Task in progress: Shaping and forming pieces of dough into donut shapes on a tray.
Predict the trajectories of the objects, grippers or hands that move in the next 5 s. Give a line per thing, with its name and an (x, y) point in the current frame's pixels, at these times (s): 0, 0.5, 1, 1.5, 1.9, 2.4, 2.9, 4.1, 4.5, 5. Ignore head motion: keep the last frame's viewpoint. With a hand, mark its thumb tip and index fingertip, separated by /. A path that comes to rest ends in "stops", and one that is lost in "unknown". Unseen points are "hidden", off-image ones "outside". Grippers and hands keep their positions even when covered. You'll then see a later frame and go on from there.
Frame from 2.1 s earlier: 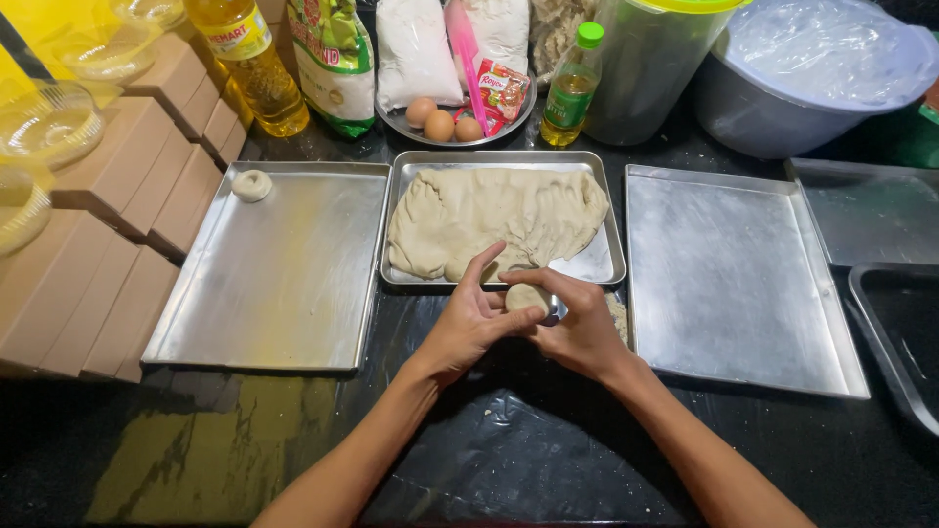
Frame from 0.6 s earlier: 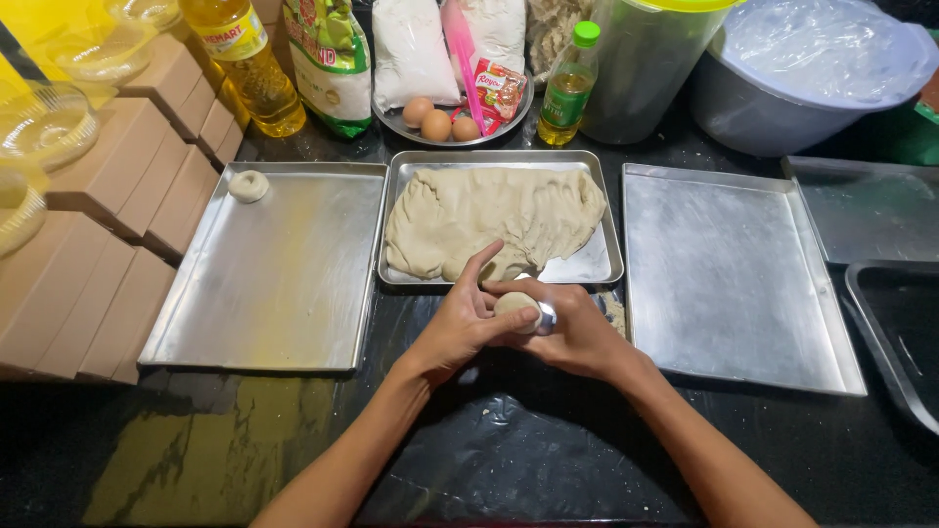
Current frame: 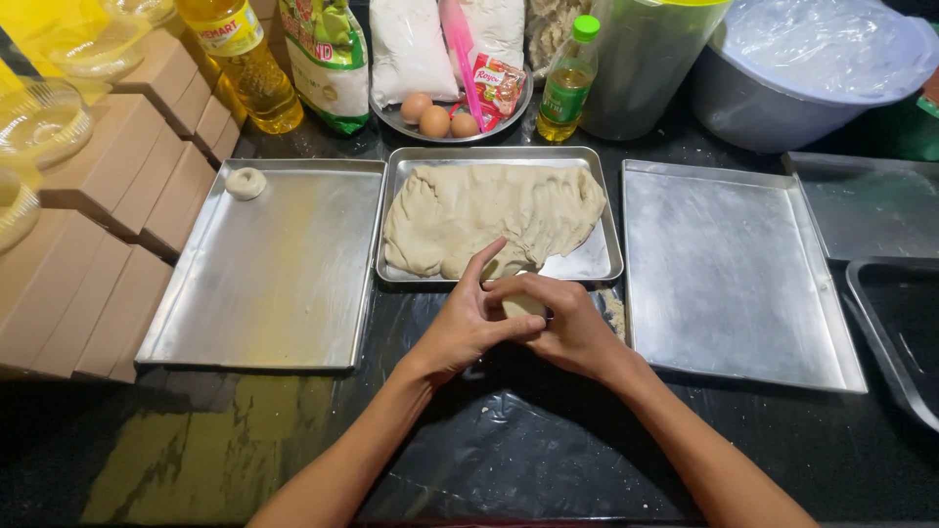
small round dough piece (donut): (522, 305) (506, 287) (510, 288) (516, 288) (519, 292) (522, 295) (518, 299) (493, 320) (500, 315) (505, 313)
left hand: (536, 327)/(505, 238) (475, 258)/(487, 234) (480, 264)/(487, 234) (491, 267)/(484, 230) (494, 271)/(488, 234) (502, 276)/(495, 238) (496, 272)/(500, 239) (465, 259)/(479, 261) (478, 282)/(479, 275) (479, 347)/(471, 305)
right hand: (505, 333)/(492, 292) (517, 289)/(510, 262) (533, 276)/(515, 260) (525, 322)/(509, 260) (508, 332)/(506, 266) (505, 330)/(508, 270) (513, 323)/(506, 272) (493, 320)/(497, 305) (504, 326)/(505, 297) (505, 342)/(505, 294)

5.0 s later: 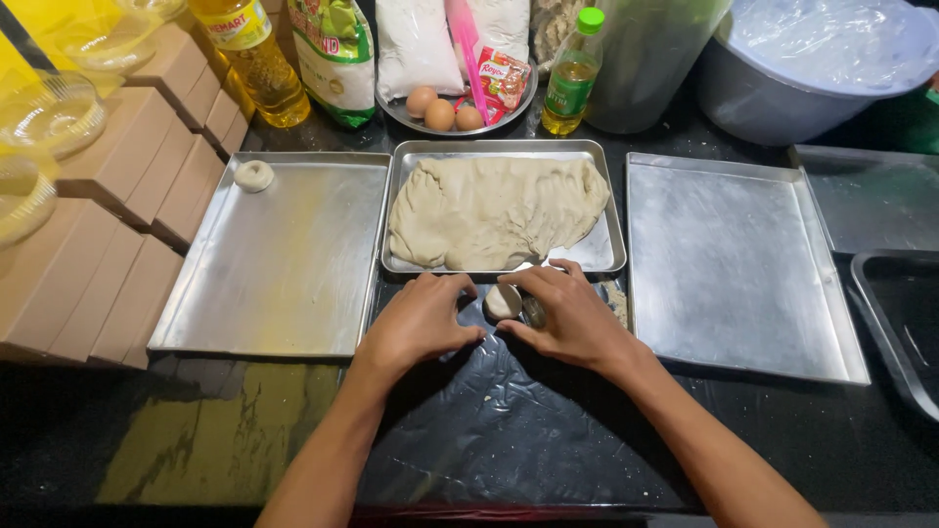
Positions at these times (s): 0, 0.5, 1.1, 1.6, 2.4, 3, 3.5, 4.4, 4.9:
small narrow tube hole cutter: (532, 327) (532, 327) (532, 327) (521, 301) (495, 290) (496, 290) (499, 294) (503, 294) (487, 310)
left hand: (478, 335)/(470, 293) (499, 337)/(499, 277) (501, 332)/(502, 286) (496, 331)/(501, 285) (491, 330)/(502, 286) (502, 287)/(507, 272) (499, 292)/(503, 280) (469, 317)/(471, 298) (490, 338)/(498, 295)
right hand: (503, 329)/(504, 282) (506, 327)/(501, 277) (528, 305)/(545, 292) (528, 302)/(532, 276) (508, 297)/(506, 264) (510, 303)/(507, 274) (511, 305)/(506, 283) (503, 306)/(501, 278) (500, 312)/(477, 287)

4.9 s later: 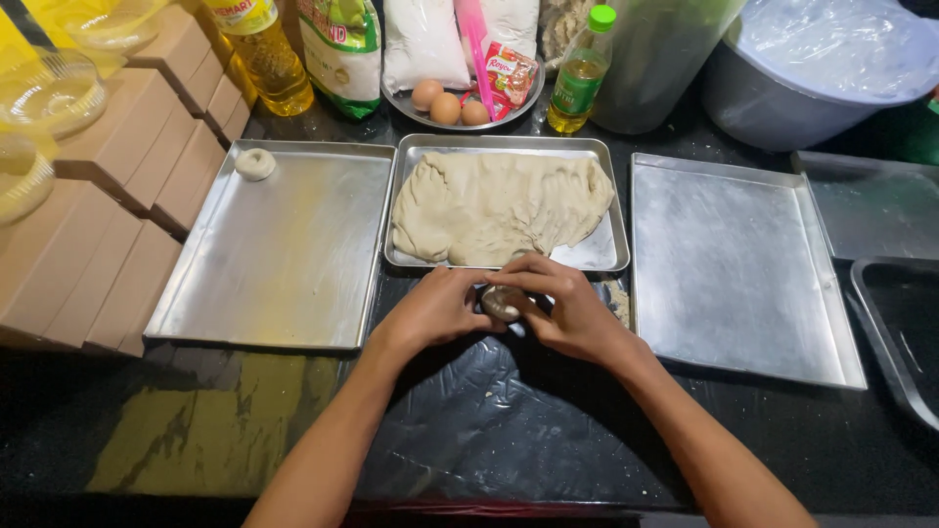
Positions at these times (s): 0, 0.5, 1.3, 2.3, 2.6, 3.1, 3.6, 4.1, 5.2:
small narrow tube hole cutter: (503, 296) (513, 287) (508, 300) (508, 295) (508, 285) (507, 288) (509, 286) (547, 287) hidden
right hand: (509, 302)/(487, 277) (501, 298)/(524, 280) (518, 316)/(489, 287) (517, 304)/(497, 277) (501, 296)/(517, 276) (508, 299)/(510, 274) (504, 298)/(512, 274) (543, 284)/(545, 266) (504, 327)/(480, 268)

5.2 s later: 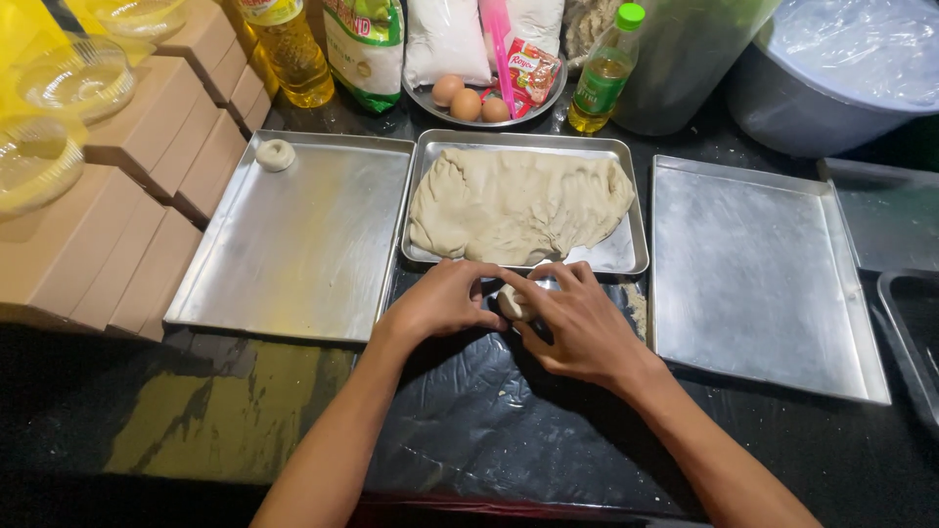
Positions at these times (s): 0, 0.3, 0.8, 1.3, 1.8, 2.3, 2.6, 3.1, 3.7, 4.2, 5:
small round dough piece (donut): (515, 302) (516, 300) (517, 302) (517, 303) (520, 304) (523, 294) (518, 283) (517, 273) (517, 274) (514, 275) (515, 281)
left hand: (499, 332)/(508, 281) (497, 331)/(513, 277) (497, 330)/(510, 276) (498, 331)/(510, 280) (495, 336)/(511, 283) (497, 259)/(477, 286) (492, 235)/(532, 307) (492, 235)/(527, 263) (505, 247)/(536, 260) (498, 242)/(532, 258) (497, 240)/(527, 254)
right hand: (520, 328)/(498, 268) (524, 329)/(504, 263) (517, 332)/(502, 264) (518, 333)/(500, 269) (518, 340)/(503, 269) (525, 304)/(523, 261) (529, 303)/(526, 264) (528, 315)/(528, 279) (524, 304)/(530, 284) (516, 313)/(522, 281) (521, 324)/(528, 276)

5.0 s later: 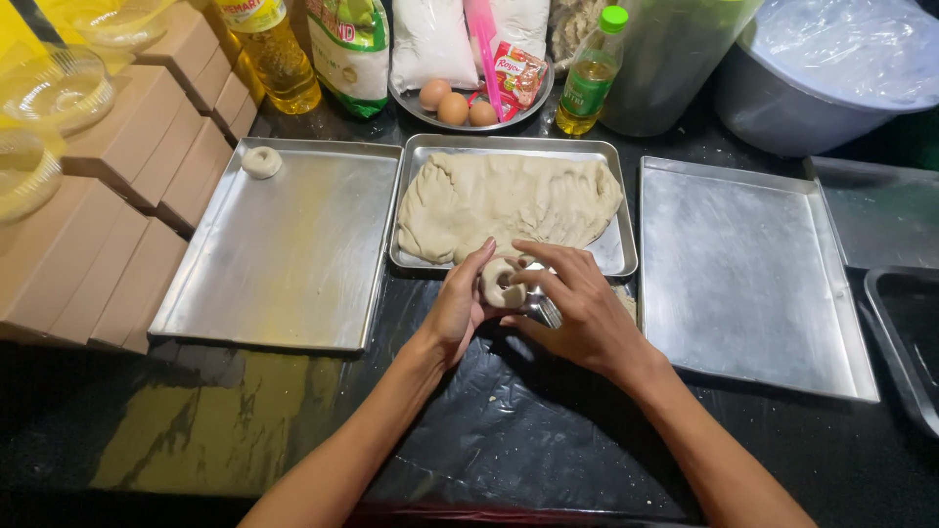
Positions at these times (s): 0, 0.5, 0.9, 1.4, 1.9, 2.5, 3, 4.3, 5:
right hand: (510, 326)/(515, 278) (511, 318)/(516, 261) (511, 309)/(516, 284) (498, 310)/(511, 291) (497, 315)/(514, 289) (501, 319)/(511, 271) (506, 318)/(507, 255) (526, 289)/(510, 250) (524, 284)/(511, 257)

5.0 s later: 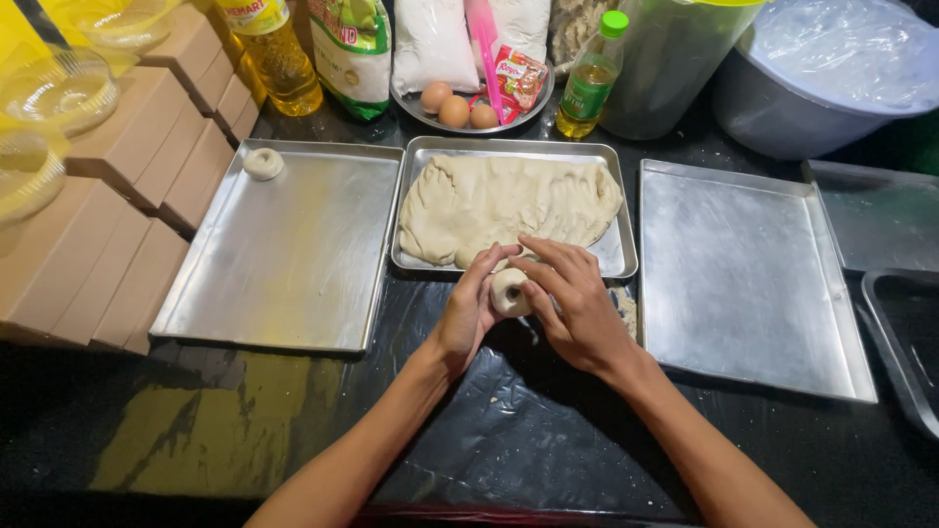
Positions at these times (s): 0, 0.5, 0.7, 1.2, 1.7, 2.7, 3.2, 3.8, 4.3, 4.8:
small round dough piece (donut): (511, 292) (510, 291) (513, 295) (520, 308) (522, 306) (522, 307) (522, 317) (520, 304) (514, 291) (513, 289)
left hand: (487, 249)/(520, 250) (485, 246)/(526, 246) (488, 245)/(532, 254) (492, 252)/(519, 248) (489, 250)/(516, 249) (487, 249)/(518, 251) (479, 244)/(512, 255) (478, 243)/(514, 244) (467, 239)/(510, 243) (474, 241)/(532, 259)
right hand: (526, 287)/(513, 260) (524, 299)/(515, 266) (524, 301)/(514, 262) (513, 312)/(506, 287) (521, 306)/(517, 280) (524, 307)/(515, 280) (521, 318)/(509, 302) (533, 295)/(520, 274) (524, 314)/(524, 286) (515, 321)/(523, 298)

